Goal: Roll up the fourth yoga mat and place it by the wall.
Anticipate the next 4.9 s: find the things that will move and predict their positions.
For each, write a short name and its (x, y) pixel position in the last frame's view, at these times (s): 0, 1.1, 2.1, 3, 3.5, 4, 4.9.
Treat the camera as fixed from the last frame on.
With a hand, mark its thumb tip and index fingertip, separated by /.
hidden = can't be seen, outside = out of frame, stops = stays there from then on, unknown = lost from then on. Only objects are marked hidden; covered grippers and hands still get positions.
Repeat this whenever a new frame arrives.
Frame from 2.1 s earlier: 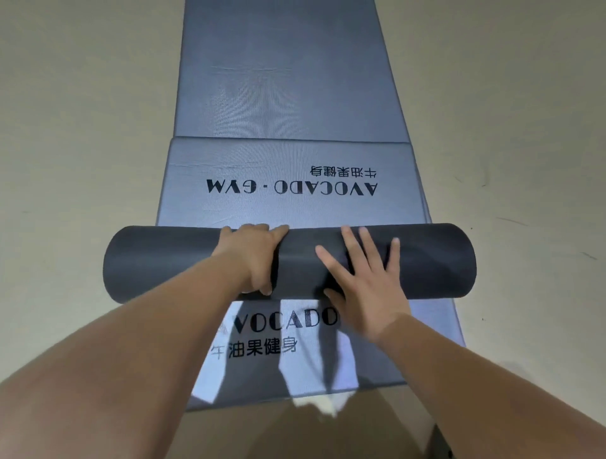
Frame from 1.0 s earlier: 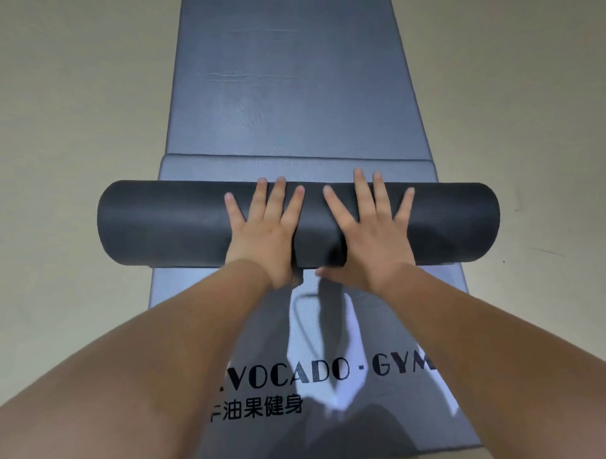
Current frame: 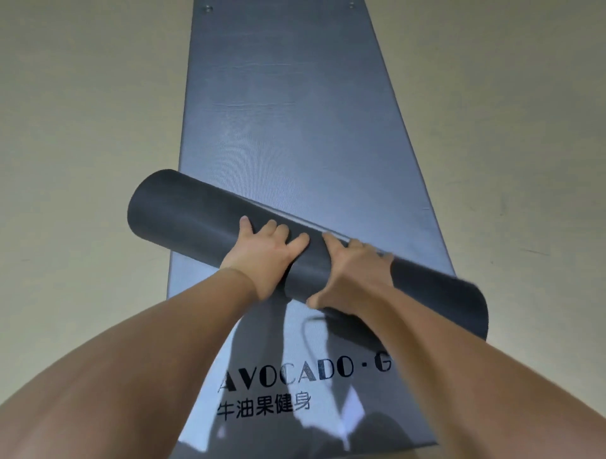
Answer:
blue-gray yoga mat with black underside: (308, 260) (303, 286) (301, 239) hidden hidden hidden outside
left hand: (266, 270)/(302, 228) (304, 278)/(264, 239) (311, 235)/(249, 154) unknown
right hand: (308, 303)/(325, 233) (295, 305)/(315, 244) (323, 239)/(353, 173) unknown

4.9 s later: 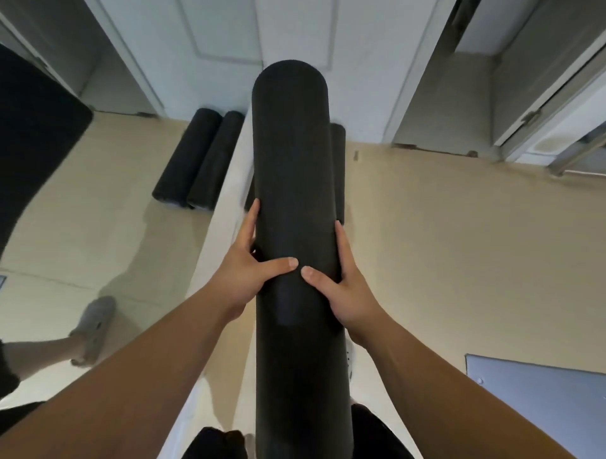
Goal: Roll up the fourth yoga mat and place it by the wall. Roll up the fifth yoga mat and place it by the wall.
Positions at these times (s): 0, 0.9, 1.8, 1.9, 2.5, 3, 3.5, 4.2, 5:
blue-gray yoga mat with black underside: (298, 256) (275, 291) (252, 281) (243, 275) (245, 271) (238, 279) (238, 279) hidden hidden
left hand: (300, 258)/(262, 199) (266, 287)/(260, 265) (242, 288)/(240, 280) (240, 287)/(238, 278) (245, 285)/(239, 270) (307, 254)/(302, 234) (414, 302)/(417, 274) outside unknown
right hand: (302, 263)/(337, 219) (266, 288)/(285, 273) (242, 287)/(254, 266) (237, 282)/(250, 261) (253, 289)/(258, 264) (359, 278)/(373, 257) (505, 382)/(530, 373) unknown

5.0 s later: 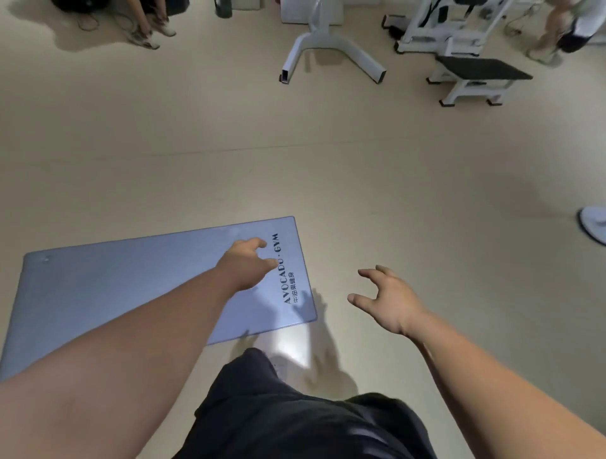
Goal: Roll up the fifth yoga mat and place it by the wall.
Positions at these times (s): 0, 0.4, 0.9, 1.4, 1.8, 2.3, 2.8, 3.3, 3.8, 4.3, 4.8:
blue-gray yoga mat with black underside: (161, 284) (161, 284) (161, 284) (161, 284) (161, 284) (161, 284) (211, 287) (193, 291) (189, 292) (181, 292) (177, 292)
left hand: (276, 260)/(265, 245) (283, 215)/(265, 214) (295, 238)/(273, 247) (300, 246)/(287, 261) (294, 258)/(285, 268) (301, 273)/(288, 279) (309, 274)/(294, 275) (276, 281)/(280, 283) (278, 277)/(277, 277) (281, 277)/(270, 277) (281, 275)/(277, 277)
right hand: (348, 296)/(359, 270) (343, 200)/(337, 186) (330, 184)/(312, 175) (304, 207)/(287, 207) (296, 244)/(283, 244) (298, 251)/(277, 255) (300, 248)/(293, 251) (275, 250)/(271, 250) (287, 250)/(268, 256) (276, 250)/(266, 259) (278, 253)/(272, 256)

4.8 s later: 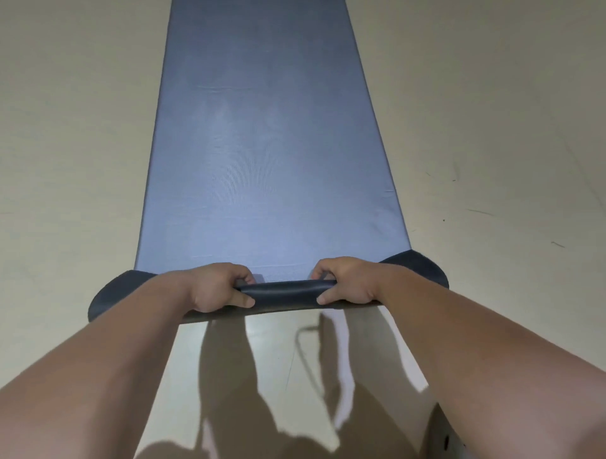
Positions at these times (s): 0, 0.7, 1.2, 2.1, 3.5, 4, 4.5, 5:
blue-gray yoga mat with black underside: (270, 133) (267, 153) (266, 154) (266, 185) (268, 182) (267, 175) (267, 159) (268, 163)
left hand: (252, 303)/(252, 293) (250, 258)/(250, 256) (265, 289)/(268, 250) (256, 302)/(255, 280) (278, 349)/(254, 276) (289, 303)/(260, 232) (272, 270)/(260, 203) (265, 258)/(264, 217)
right hand: (318, 298)/(314, 282) (305, 307)/(309, 263) (320, 281)/(299, 242) (302, 316)/(302, 278) (300, 306)/(289, 266) (288, 314)/(309, 238) (303, 274)/(299, 206) (315, 254)/(296, 208)

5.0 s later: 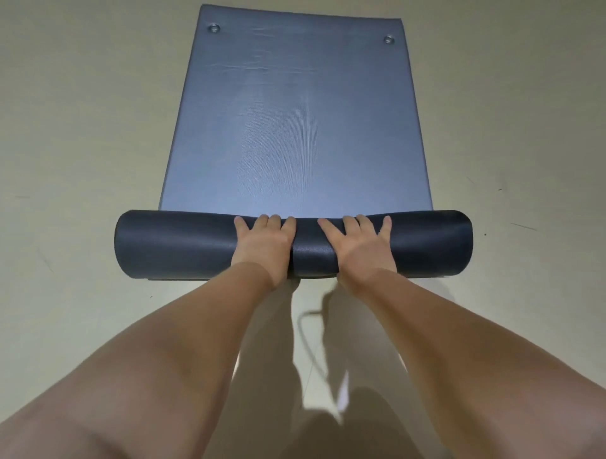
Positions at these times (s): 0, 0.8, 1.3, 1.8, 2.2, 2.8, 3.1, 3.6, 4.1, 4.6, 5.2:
blue-gray yoga mat with black underside: (297, 161) (300, 201) (300, 191) (301, 175) (307, 232) (307, 238) (309, 225) (311, 192) (310, 197) (318, 259) (318, 230)
left hand: (287, 265)/(288, 220) (283, 298)/(291, 245) (300, 310)/(288, 224) (273, 240)/(291, 192) (269, 309)/(290, 264) (278, 302)/(276, 257) (325, 323)/(293, 235) (303, 277)/(300, 200) (284, 222)/(310, 179) (298, 295)/(318, 243) (319, 285)/(298, 195)
right hand: (341, 264)/(324, 213) (328, 320)/(320, 247) (321, 280)/(329, 217) (331, 260)/(323, 189) (329, 326)/(320, 254) (305, 307)/(336, 244) (319, 259)/(342, 211) (320, 257)/(340, 172) (334, 246)/(331, 176) (321, 303)/(359, 241) (315, 263)/(337, 209)

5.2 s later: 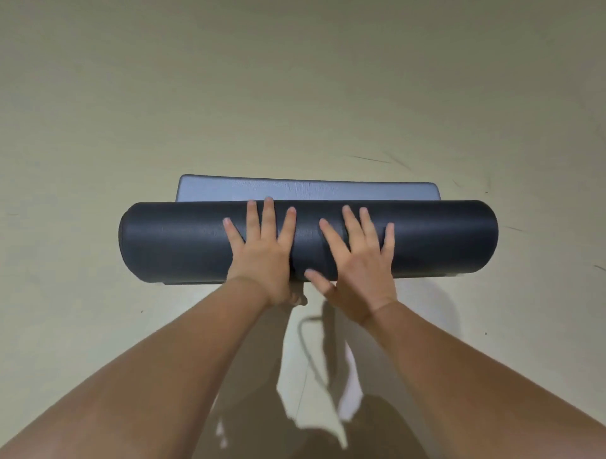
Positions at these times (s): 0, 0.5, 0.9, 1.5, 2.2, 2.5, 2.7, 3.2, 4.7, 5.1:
blue-gray yoga mat with black underside: (308, 238) (305, 204) (302, 213) (286, 279) (225, 104) hidden hidden hidden outside outside
left hand: (310, 293)/(287, 204) (282, 231)/(295, 172) (265, 232)/(297, 186) (280, 254)/(225, 227) (208, 99)/(126, 13) unknown
right hand: (305, 272)/(325, 217) (320, 263)/(316, 175) (311, 243)/(306, 180) (261, 275)/(289, 248) (223, 119)/(284, 0) unknown

